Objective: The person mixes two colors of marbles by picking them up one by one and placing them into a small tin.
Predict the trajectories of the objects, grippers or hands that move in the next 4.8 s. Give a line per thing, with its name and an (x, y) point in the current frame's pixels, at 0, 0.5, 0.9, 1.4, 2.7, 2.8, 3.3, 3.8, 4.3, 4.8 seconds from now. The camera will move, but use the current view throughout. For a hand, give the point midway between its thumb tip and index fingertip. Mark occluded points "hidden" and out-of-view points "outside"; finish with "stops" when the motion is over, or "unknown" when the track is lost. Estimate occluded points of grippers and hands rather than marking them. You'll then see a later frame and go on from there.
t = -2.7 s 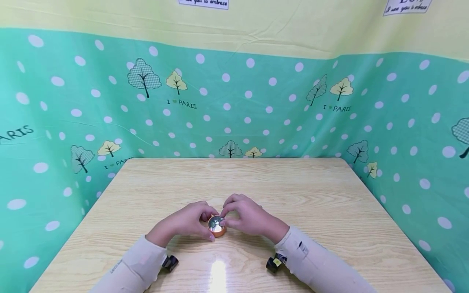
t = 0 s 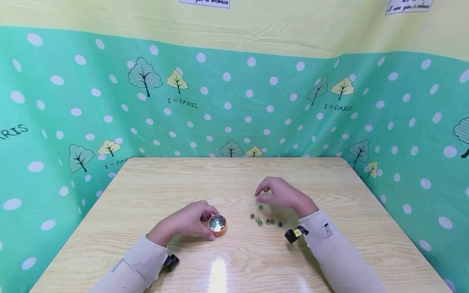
right hand: (254, 199) (260, 201) (260, 207) (259, 208) (259, 209) (258, 209) (258, 210) (257, 208) stops

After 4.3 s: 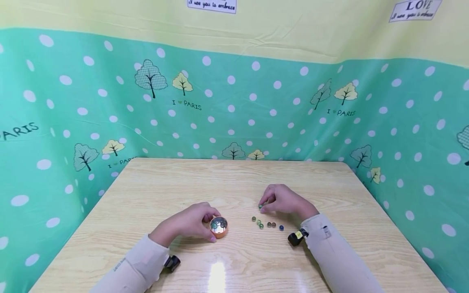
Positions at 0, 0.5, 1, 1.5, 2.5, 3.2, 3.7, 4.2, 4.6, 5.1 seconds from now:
teal-green glass marble: (260, 207) (259, 206) (258, 206) (255, 206) (247, 205) (243, 205) (241, 206) (239, 209) (237, 211) (233, 214)
right hand: (258, 210) (257, 209) (256, 209) (253, 208) (245, 208) (241, 209) (238, 210) (236, 212) (234, 213) (230, 217)

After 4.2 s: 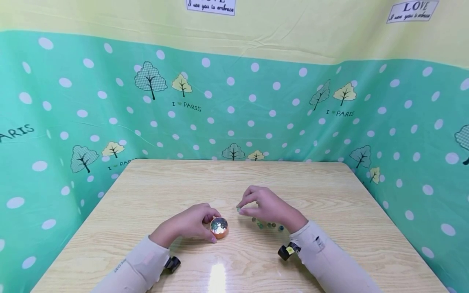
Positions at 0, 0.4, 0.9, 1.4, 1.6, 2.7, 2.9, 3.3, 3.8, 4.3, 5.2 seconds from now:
teal-green glass marble: (239, 210) (237, 212) (233, 214) (230, 217) (229, 218) (225, 222) (225, 222) (224, 223) (223, 224) hidden hidden
right hand: (236, 213) (234, 214) (231, 218) (227, 221) (226, 222) (222, 227) (222, 228) (221, 228) (221, 229) (226, 223) (240, 213)

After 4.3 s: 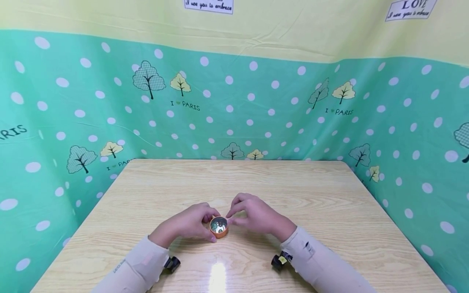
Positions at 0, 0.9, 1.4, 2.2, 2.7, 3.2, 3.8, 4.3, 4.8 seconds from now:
amber-brown glass marble: (253, 219) (253, 219) (253, 219) (253, 219) (253, 218) (253, 218) (253, 217) (254, 214) (253, 207)
right hand: (225, 223) (240, 213) (249, 212) (249, 220) (249, 221) (250, 221) (250, 220) (251, 216) (250, 210)

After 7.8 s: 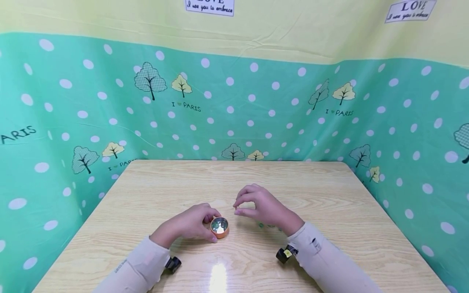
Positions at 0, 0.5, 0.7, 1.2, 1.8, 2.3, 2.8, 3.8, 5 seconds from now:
amber-brown glass marble: (236, 208) (234, 210) (232, 210) (230, 213) (227, 218) (226, 221) (224, 223) (223, 224) hidden
right hand: (232, 213) (229, 214) (229, 214) (226, 217) (224, 222) (223, 225) (221, 227) (221, 228) (246, 226)

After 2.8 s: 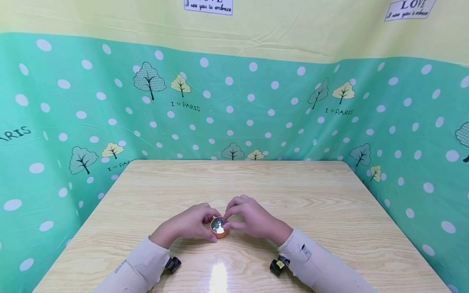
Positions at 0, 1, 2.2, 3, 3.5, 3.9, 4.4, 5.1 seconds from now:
right hand: (221, 227) (221, 228) (246, 226) (268, 219) (277, 219) (277, 227) stops

